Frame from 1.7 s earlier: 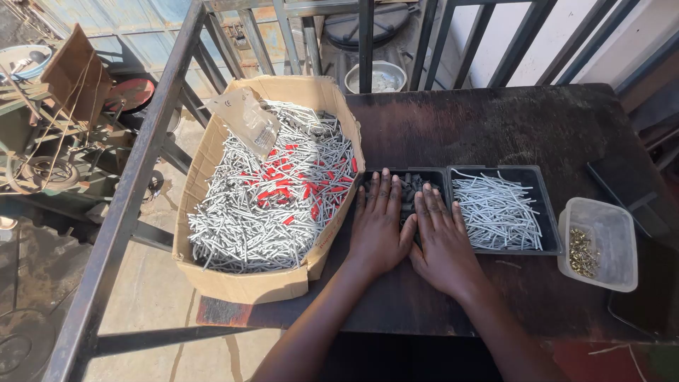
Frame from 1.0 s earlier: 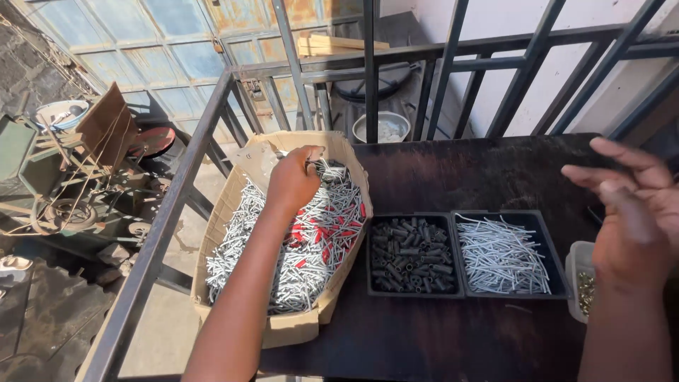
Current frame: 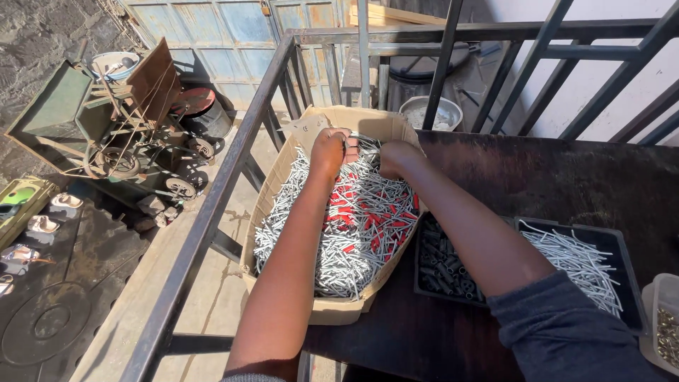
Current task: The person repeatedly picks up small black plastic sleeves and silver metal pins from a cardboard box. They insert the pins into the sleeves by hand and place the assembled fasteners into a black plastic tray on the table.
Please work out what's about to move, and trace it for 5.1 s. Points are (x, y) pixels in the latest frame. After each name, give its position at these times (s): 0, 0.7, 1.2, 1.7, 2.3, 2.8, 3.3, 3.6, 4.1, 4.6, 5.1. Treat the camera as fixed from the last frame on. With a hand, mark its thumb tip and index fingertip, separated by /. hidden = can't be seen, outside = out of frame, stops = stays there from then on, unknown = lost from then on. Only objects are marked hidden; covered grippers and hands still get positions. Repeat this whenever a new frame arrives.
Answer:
handful of black plastic sleeves: (349, 147) (357, 143) (360, 148) (349, 151) (333, 151) (336, 154) (356, 161) (361, 164) (360, 159) (344, 152) (343, 155)
left hand: (342, 136)/(346, 135) (351, 140)/(354, 138) (359, 143)/(360, 147) (344, 130)/(356, 136) (334, 133)/(341, 127) (339, 135)/(346, 132) (353, 140)/(367, 145) (358, 141)/(376, 150) (366, 144)/(371, 147) (347, 135)/(351, 137) (348, 147)/(350, 133)
right hand: (387, 168)/(392, 173) (369, 166)/(370, 157) (368, 150)/(368, 142) (359, 122)/(354, 125) (370, 162)/(357, 149) (371, 153)/(365, 150) (365, 156)/(367, 144) (373, 160)/(364, 148) (380, 155)/(379, 145) (384, 167)/(376, 155) (386, 181)/(373, 175)

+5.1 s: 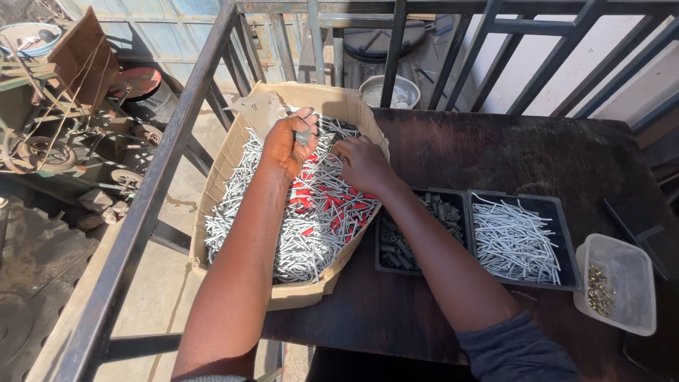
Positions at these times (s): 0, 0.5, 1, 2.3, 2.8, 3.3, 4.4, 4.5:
handful of black plastic sleeves: (302, 137) (298, 136) (301, 140) (299, 133) (300, 137) (295, 140) (321, 156) (323, 155)
left hand: (307, 128)/(309, 113) (302, 124)/(307, 108) (301, 121)/(308, 114) (290, 110)/(304, 113) (298, 121)/(303, 112) (295, 122)/(299, 114) (290, 105)/(343, 138) (295, 102)/(346, 140)
right hand: (348, 163)/(335, 157) (345, 132)/(337, 132) (334, 154)/(334, 148) (337, 139)/(328, 139) (341, 150)/(324, 142) (318, 143)/(322, 133) (349, 129)/(345, 118) (350, 130)/(346, 118)

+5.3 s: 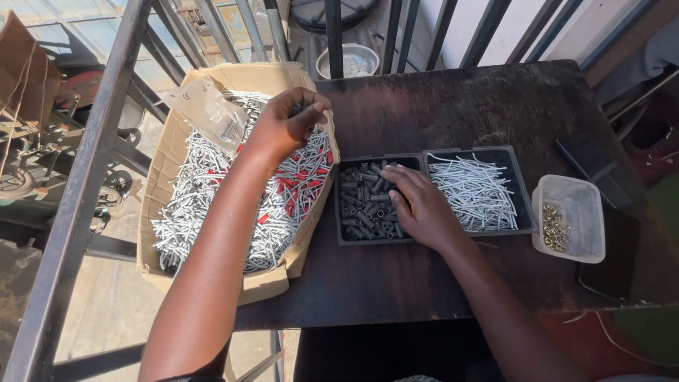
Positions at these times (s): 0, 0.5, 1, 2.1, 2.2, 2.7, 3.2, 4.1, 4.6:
left hand: (322, 107)/(325, 106) (388, 194)/(396, 182) (394, 201)/(388, 174) (407, 196)/(394, 162) (414, 206)/(407, 172) (255, 77)/(267, 93) (223, 79)/(256, 96) (272, 113)/(269, 105) (277, 124)/(257, 96)
right hand: (395, 190)/(381, 170) (409, 190)/(399, 184) (394, 204)/(386, 178) (383, 203)/(380, 175) (381, 205)/(381, 176) (370, 177)/(360, 156) (295, 128)/(277, 119) (277, 128)/(274, 122) (274, 104)/(274, 97)

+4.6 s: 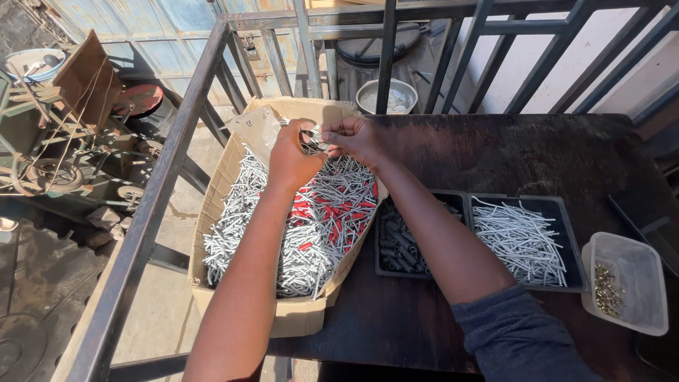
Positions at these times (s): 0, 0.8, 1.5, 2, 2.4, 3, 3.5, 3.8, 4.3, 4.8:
handful of black plastic sleeves: (309, 139) (292, 141) (290, 145) (293, 145) (297, 147) (316, 152) (326, 159) (322, 158) (323, 160) (365, 147)
silver metal pin: hidden hidden hidden hidden hidden hidden hidden hidden (367, 145) (525, 229)
left hand: (326, 157)/(310, 130) (285, 124)/(301, 134) (287, 123)/(297, 124) (288, 123)/(301, 125) (292, 124)/(304, 126) (310, 128)/(323, 135) (320, 137)/(335, 138) (324, 142)/(333, 144) (334, 149)/(342, 139) (377, 156)/(389, 133)
right hand: (323, 137)/(323, 130) (334, 164)/(318, 144) (322, 157)/(320, 151) (324, 153)/(322, 150) (320, 136)/(320, 132) (342, 117)/(319, 121) (345, 122)/(322, 131) (360, 117)/(331, 132) (422, 119)/(390, 134) (581, 213)/(539, 225)

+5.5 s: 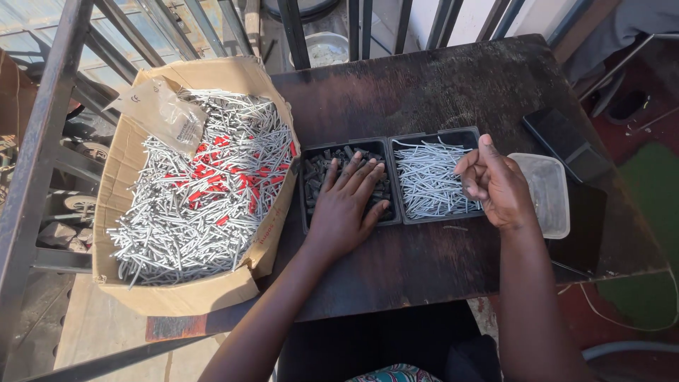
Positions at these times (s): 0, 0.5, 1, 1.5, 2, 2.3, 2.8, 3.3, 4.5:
handful of black plastic sleeves: hidden hidden hidden hidden hidden hidden (194, 96) (216, 106) (206, 114)
left hand: (388, 198)/(386, 165) (388, 198)/(384, 170) (392, 201)/(377, 164) (345, 183)/(342, 154) (232, 137)/(241, 122) (235, 133)/(233, 125) (198, 96)/(199, 84) (226, 106)/(232, 108) (205, 93)/(211, 95)
right hand: (490, 140)/(458, 168) (443, 195)/(441, 184) (429, 188)/(429, 178) (433, 189)/(435, 174) (400, 193)/(397, 182) (329, 150)/(317, 142) (259, 125)/(252, 125) (234, 109)/(229, 101) (254, 130)/(244, 127)

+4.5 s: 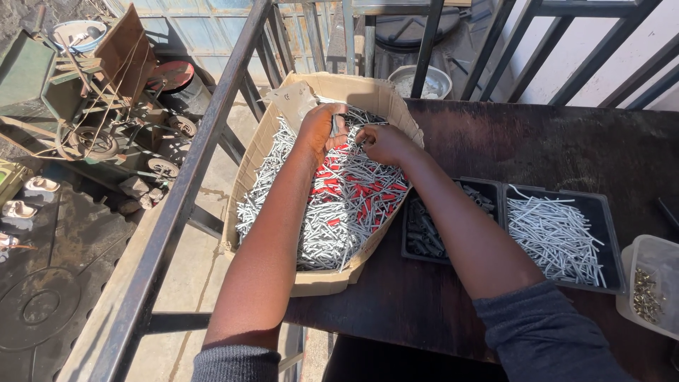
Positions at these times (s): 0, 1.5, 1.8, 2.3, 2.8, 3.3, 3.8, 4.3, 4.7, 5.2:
handful of black plastic sleeves: (335, 125) (315, 116) (320, 117) (328, 117) (340, 125) (337, 122) (321, 116) (317, 105) stops
silver metal pin: hidden hidden hidden hidden (357, 123) (376, 114) hidden hidden hidden hidden
left hand: (342, 106)/(345, 109) (309, 88)/(321, 91) (312, 86)/(326, 90) (321, 91)/(334, 100) (342, 107)/(351, 117) (342, 93)/(349, 107) (330, 103)/(319, 96) (316, 96)/(319, 85) stops
right hand: (366, 147)/(357, 143) (366, 118)/(363, 118) (369, 121)/(361, 122) (352, 113)/(352, 108) (360, 102)/(354, 96) (382, 91)/(372, 84) (363, 117)/(351, 107) (364, 126)/(349, 116) (359, 126)/(342, 110) (362, 124)/(337, 107)

